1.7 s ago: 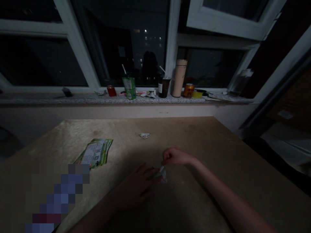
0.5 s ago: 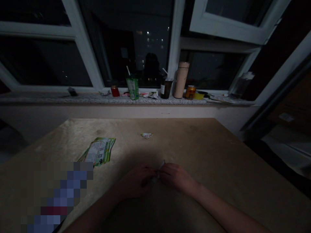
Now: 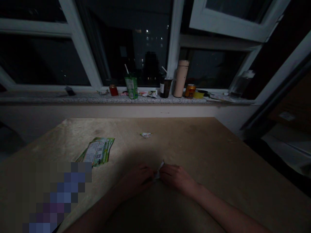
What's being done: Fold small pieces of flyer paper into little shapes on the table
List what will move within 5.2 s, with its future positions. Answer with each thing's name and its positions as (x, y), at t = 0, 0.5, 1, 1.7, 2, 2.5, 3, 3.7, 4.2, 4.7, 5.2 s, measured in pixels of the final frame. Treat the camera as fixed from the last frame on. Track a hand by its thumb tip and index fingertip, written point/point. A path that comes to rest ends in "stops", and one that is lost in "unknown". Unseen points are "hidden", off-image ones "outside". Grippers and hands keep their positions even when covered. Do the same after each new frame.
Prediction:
small folded flyer paper: (159, 172) (159, 171) (158, 173) (160, 174) (161, 175) (163, 175) (164, 175) (160, 171) (159, 172) (157, 173) (155, 174)
left hand: (153, 181)/(156, 181) (153, 180)/(154, 179) (152, 176)/(154, 178) (152, 179)/(152, 175) (150, 179)/(151, 174) (150, 180)/(154, 174) (151, 180)/(155, 173) (149, 180)/(154, 173) (150, 180)/(154, 169) (151, 173)/(156, 164) (152, 175)/(156, 164)
right hand: (161, 178)/(160, 179) (160, 178)/(159, 178) (155, 180)/(157, 177) (156, 180)/(156, 177) (155, 180)/(155, 177) (154, 181)/(155, 176) (155, 180)/(156, 176) (163, 177)/(159, 164) (160, 180)/(157, 168) (158, 180)/(155, 166) (157, 182)/(152, 167)

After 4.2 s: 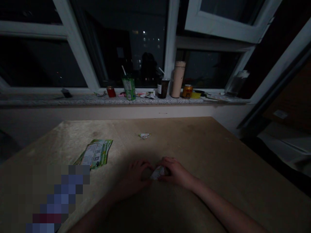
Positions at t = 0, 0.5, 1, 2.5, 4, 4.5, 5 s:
small folded flyer paper: (158, 172) (157, 173) (154, 174) (152, 175) (153, 173) (151, 172) (152, 169)
left hand: (149, 181)/(154, 170) (150, 174)/(155, 164) (152, 176)/(155, 165) (153, 183)/(153, 175) (150, 170)/(155, 164) (148, 168)/(153, 164) (154, 177)/(153, 158)
right hand: (159, 180)/(156, 168) (157, 180)/(154, 167) (157, 182)/(151, 168) (153, 179)/(156, 177) (156, 170)/(152, 166) (157, 173)/(151, 169) (158, 175)/(153, 163)

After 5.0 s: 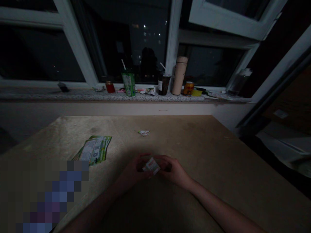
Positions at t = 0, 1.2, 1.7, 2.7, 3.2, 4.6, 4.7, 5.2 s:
small folded flyer paper: (152, 166) (156, 177) (160, 172) (156, 169) (156, 168) (157, 165) stops
left hand: (153, 175)/(152, 155) (156, 170)/(153, 182) (155, 172)/(156, 183) (153, 165)/(155, 175) (154, 167)/(155, 176) (151, 165)/(154, 172) stops
right hand: (157, 172)/(152, 160) (154, 168)/(153, 171) (160, 162)/(160, 168) (159, 163)/(158, 174) (156, 166)/(155, 170) (155, 178)/(152, 169) (156, 177)/(153, 168) (160, 168)/(159, 175)

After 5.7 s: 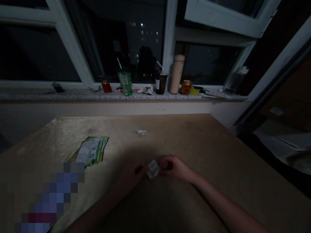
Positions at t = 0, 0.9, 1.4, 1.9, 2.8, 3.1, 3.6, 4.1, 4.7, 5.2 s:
small folded flyer paper: (153, 170) (151, 168) (150, 168) (152, 167) (153, 164) (152, 164) (152, 162) (154, 164) (154, 163) (155, 167)
left hand: (148, 166)/(147, 174) (159, 205)/(160, 177) (159, 210)/(160, 176) (159, 210)/(160, 175) (153, 198)/(158, 169) (154, 207)/(158, 171) (152, 205)/(156, 169) (148, 171)/(152, 170) (148, 172)/(153, 173) (154, 176)/(153, 169)
right hand: (160, 174)/(161, 170) (156, 175)/(149, 166) (156, 186)/(151, 163) (157, 182)/(151, 165) (160, 176)/(153, 168) (160, 176)/(154, 171) (160, 177)/(153, 173) (158, 176)/(154, 174) (155, 175)/(155, 174) (156, 170)/(155, 172)

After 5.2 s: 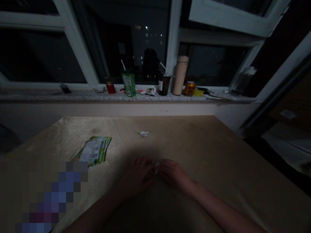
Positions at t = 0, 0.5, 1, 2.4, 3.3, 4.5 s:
left hand: (155, 178)/(155, 172) (155, 172)/(155, 172) (155, 173)/(153, 171) (169, 215)/(165, 179) (170, 219)/(167, 178) (168, 215)/(166, 174)
right hand: (158, 173)/(157, 174) (161, 172)/(164, 172) (162, 170)/(165, 172) (164, 168)/(165, 171) (165, 168)/(164, 169) (165, 172)/(170, 174)

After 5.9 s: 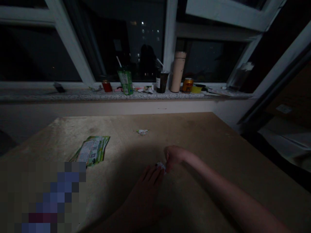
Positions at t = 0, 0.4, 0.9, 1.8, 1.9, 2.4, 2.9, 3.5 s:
left hand: (170, 213)/(167, 172) (166, 210)/(164, 170) (161, 202)/(162, 169) (161, 211)/(157, 172) (161, 213)/(157, 171) (161, 206)/(159, 170) (161, 211)/(163, 170) (162, 211)/(165, 172)
right hand: (167, 174)/(170, 168) (166, 174)/(171, 171) (163, 176)/(170, 170) (160, 175)/(167, 172) (160, 175)/(168, 172) (159, 172)/(167, 171) (161, 170)/(166, 171) (165, 167)/(169, 170)

